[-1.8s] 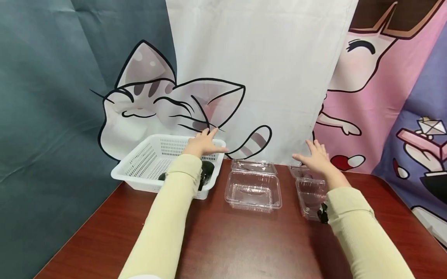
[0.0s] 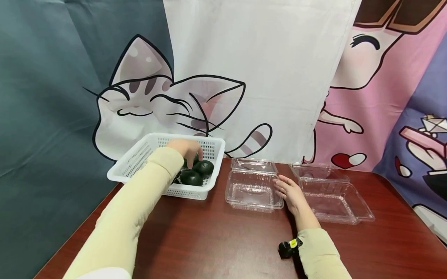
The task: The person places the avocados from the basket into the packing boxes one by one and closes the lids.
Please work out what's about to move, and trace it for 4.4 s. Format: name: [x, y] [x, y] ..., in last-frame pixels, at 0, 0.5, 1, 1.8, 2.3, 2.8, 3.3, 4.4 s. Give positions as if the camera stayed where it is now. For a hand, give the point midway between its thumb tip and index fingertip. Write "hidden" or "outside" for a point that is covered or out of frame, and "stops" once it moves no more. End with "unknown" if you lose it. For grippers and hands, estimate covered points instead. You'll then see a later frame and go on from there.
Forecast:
dark green avocado: [191, 178] [191, 178] [192, 178] [193, 177] [192, 177] [195, 165] [200, 156] [221, 144]
left hand: [194, 164] [194, 173] [192, 177] [193, 178] [193, 177] [196, 167] [201, 158] [223, 146]

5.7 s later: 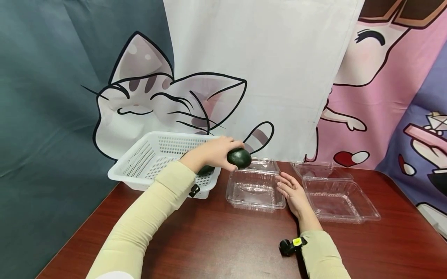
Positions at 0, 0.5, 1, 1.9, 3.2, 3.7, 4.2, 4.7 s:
dark green avocado: [239, 158] [242, 162] [244, 165] [250, 176] [250, 188] stops
left hand: [240, 159] [242, 164] [245, 168] [250, 177] [250, 188] stops

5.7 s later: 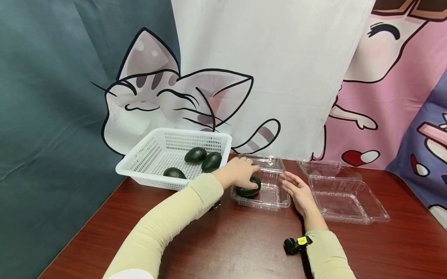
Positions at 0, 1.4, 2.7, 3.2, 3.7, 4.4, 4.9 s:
left hand: [259, 178] [185, 162] [179, 168] [182, 166] unknown

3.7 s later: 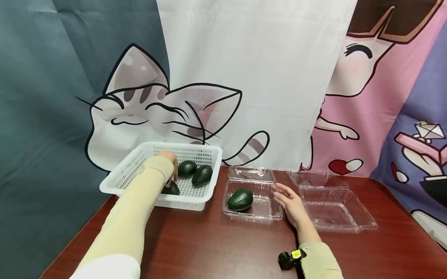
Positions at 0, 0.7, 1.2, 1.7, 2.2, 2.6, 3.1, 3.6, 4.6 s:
dark green avocado: [169, 188] [173, 188] [172, 187] [174, 184] [174, 175] [179, 167] [192, 159] [201, 157] [211, 158]

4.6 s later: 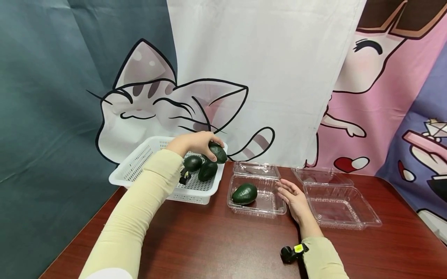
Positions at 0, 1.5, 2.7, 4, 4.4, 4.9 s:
dark green avocado: [217, 153] [242, 163] [249, 169] [263, 182] [266, 187] [267, 192]
left hand: [219, 154] [244, 166] [252, 171] [268, 184] [271, 189] [271, 195]

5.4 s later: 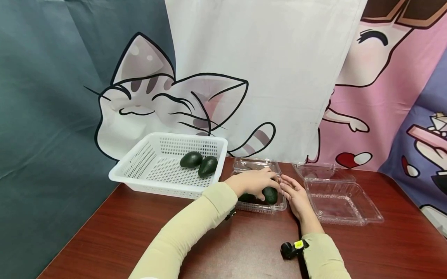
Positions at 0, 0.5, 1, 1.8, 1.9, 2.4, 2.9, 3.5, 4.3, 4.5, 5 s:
left hand: [272, 197] [272, 200] [271, 201] [268, 195] [264, 190] [247, 204] [246, 208] [246, 210] [243, 162] [236, 148] [241, 156]
right hand: [282, 180] [281, 179] [282, 180] [283, 179] [283, 178] [282, 174] [281, 172] [283, 171] [282, 172] [281, 173] [285, 170]

